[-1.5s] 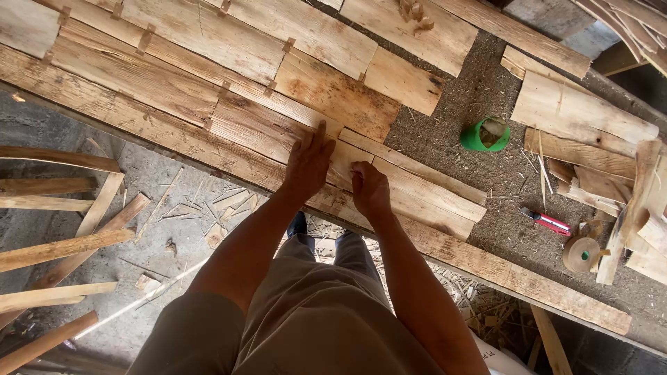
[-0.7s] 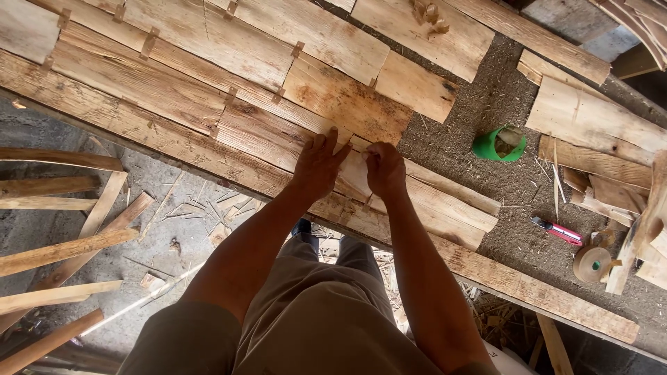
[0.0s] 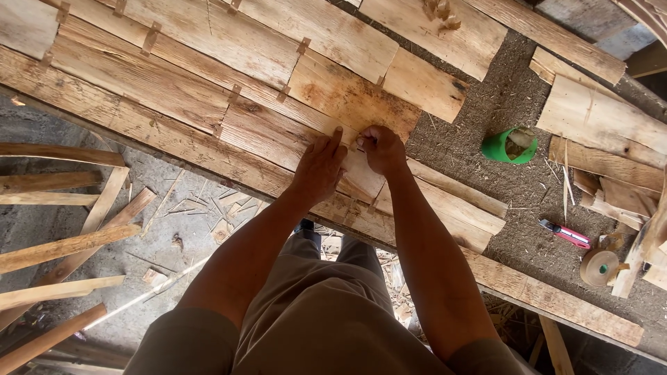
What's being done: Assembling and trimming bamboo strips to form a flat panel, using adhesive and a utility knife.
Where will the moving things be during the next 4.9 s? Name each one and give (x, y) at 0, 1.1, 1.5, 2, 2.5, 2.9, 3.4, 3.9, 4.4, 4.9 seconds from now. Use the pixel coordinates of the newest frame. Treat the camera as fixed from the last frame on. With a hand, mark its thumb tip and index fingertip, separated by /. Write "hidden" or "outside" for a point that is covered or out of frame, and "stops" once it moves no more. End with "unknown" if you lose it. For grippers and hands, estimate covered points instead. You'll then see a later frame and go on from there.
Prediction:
short brown paper tape strip: (362, 141) (359, 144) (358, 143) (357, 141) (353, 143) (353, 140) (355, 142) (352, 141) (352, 143) (347, 138)
left hand: (343, 173)/(341, 149) (342, 173)/(343, 148) (343, 171)/(350, 146) (342, 171)/(350, 146) (340, 171)/(351, 142) (341, 172)/(351, 141) (340, 173)/(341, 143) (341, 172)/(339, 135) (340, 175)/(340, 147) (336, 169)/(342, 150)
right hand: (359, 139)/(363, 141) (357, 141)/(363, 143) (357, 139)/(361, 139) (357, 137)/(365, 137) (351, 142)/(368, 142) (356, 129)/(370, 136) (350, 150)/(366, 138) (355, 127)/(370, 138) (349, 155)/(361, 139) (401, 186)/(398, 183)

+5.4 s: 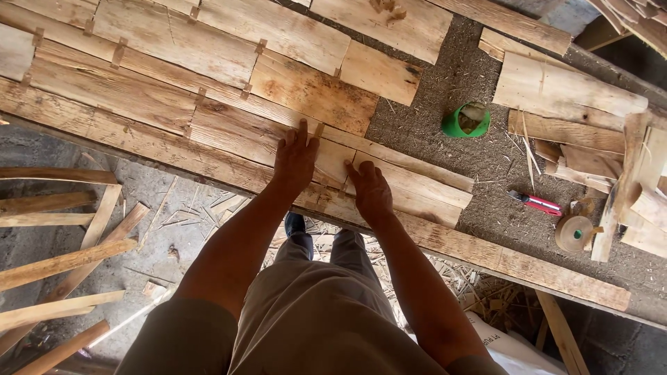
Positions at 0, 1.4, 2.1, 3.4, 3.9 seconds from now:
short brown paper tape strip: hidden hidden hidden (423, 25) (490, 96)
left hand: (311, 154)/(313, 136) (339, 178)/(342, 174) (357, 186)/(350, 178) (359, 177)/(358, 177) (368, 189)/(361, 180)
right hand: (363, 190)/(347, 162) (365, 187)/(348, 163) (369, 176)/(367, 166) (426, 22)/(423, 20) (492, 92)/(489, 91)

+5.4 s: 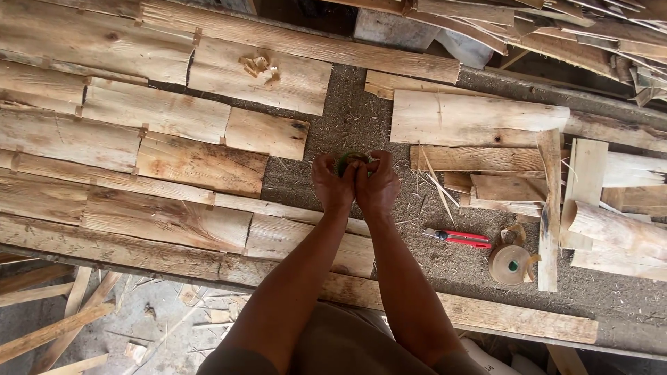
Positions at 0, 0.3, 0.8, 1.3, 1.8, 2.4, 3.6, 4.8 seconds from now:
short brown paper tape strip: (355, 164) (356, 162) (359, 163) (364, 162) (364, 168) (359, 160) (317, 206) (242, 230)
left hand: (356, 163)/(331, 158) (355, 161)/(335, 166) (356, 159)/(339, 161) (353, 155)/(336, 159) (354, 163)/(350, 153) (349, 156)/(345, 146) (311, 209)/(299, 195) (235, 246)/(222, 226)
right hand: (365, 162)/(374, 154) (365, 163)/(374, 154) (365, 162)/(373, 157) (369, 165)/(382, 164) (368, 167)/(377, 157) (360, 164)/(373, 155) (329, 202)/(327, 202) (247, 228)/(247, 227)

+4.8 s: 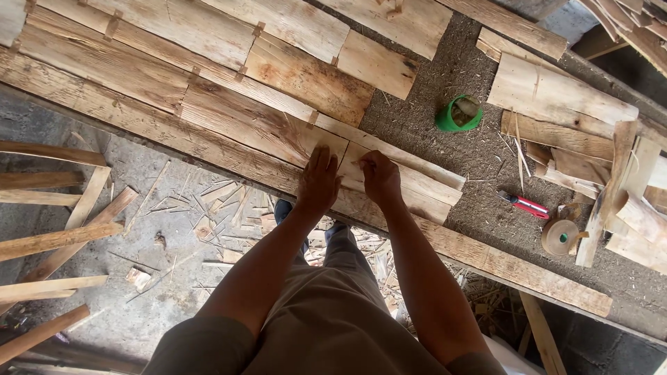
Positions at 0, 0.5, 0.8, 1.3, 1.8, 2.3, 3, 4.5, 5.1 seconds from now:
short brown paper tape strip: (357, 162) (353, 146) stops
left hand: (341, 179)/(334, 155) (344, 180)/(333, 153) (343, 178)/(336, 156) (338, 177)/(340, 139) (337, 173)/(342, 139) (339, 176)/(336, 143) (342, 180)/(338, 147) stops
right hand: (364, 161)/(364, 162) (352, 144)/(354, 145) (351, 138)/(353, 140) (352, 136)/(351, 137) (351, 136)/(352, 137) (350, 133)/(364, 133) (349, 137)/(365, 136) (349, 142)/(361, 137) (351, 143)/(358, 137)

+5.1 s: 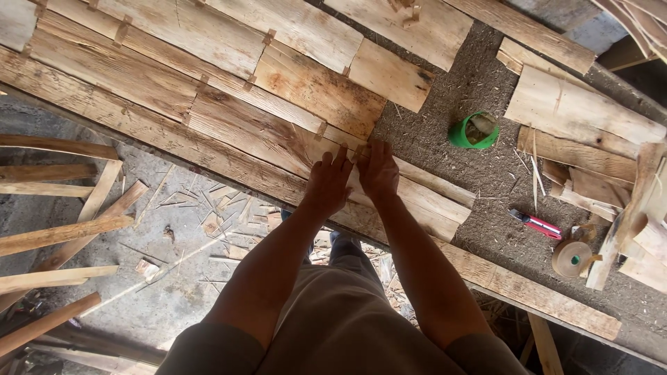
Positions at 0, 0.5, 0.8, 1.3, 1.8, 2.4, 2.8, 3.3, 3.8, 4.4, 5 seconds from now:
bunch of thin wood slivers: (536, 174) (536, 174) (536, 174) (536, 174) (536, 174) (518, 166) (513, 166) (505, 165) (509, 161) (516, 165) (505, 179)
right hand: (360, 153)/(368, 146) (378, 209)/(379, 200) (433, 213)/(432, 214) (501, 203)/(502, 201) (498, 195)/(493, 200) (507, 162)/(528, 162) (509, 147)/(513, 149) (497, 156)/(504, 153) (501, 157)/(503, 158) (518, 154)/(517, 153) (493, 164)/(496, 172)

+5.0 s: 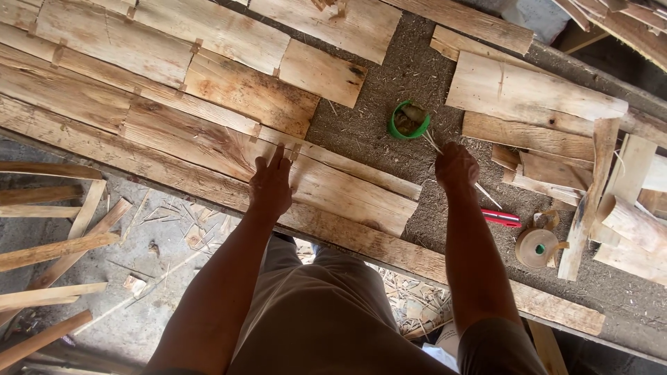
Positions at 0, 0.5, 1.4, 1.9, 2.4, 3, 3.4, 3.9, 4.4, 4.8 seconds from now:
bunch of thin wood slivers: (454, 167) (484, 186) (453, 169) (475, 213) (462, 332) hidden hidden hidden hidden hidden
left hand: (291, 191)/(284, 161) (290, 189)/(286, 159) (292, 190)/(286, 160) (294, 189)/(284, 160) (288, 194)/(281, 163) (280, 194)/(274, 165) (258, 187)/(252, 169) (220, 260)/(224, 258) (225, 256)/(222, 255) (231, 248)/(228, 251)
right hand: (440, 152)/(445, 161) (466, 180)/(476, 178) (443, 169)/(447, 175) (466, 209)/(464, 212) (465, 320)/(466, 324) (467, 319)/(467, 319) (468, 289)/(474, 291) (446, 269)/(442, 272) (409, 238)/(413, 230) (468, 246)/(479, 225)

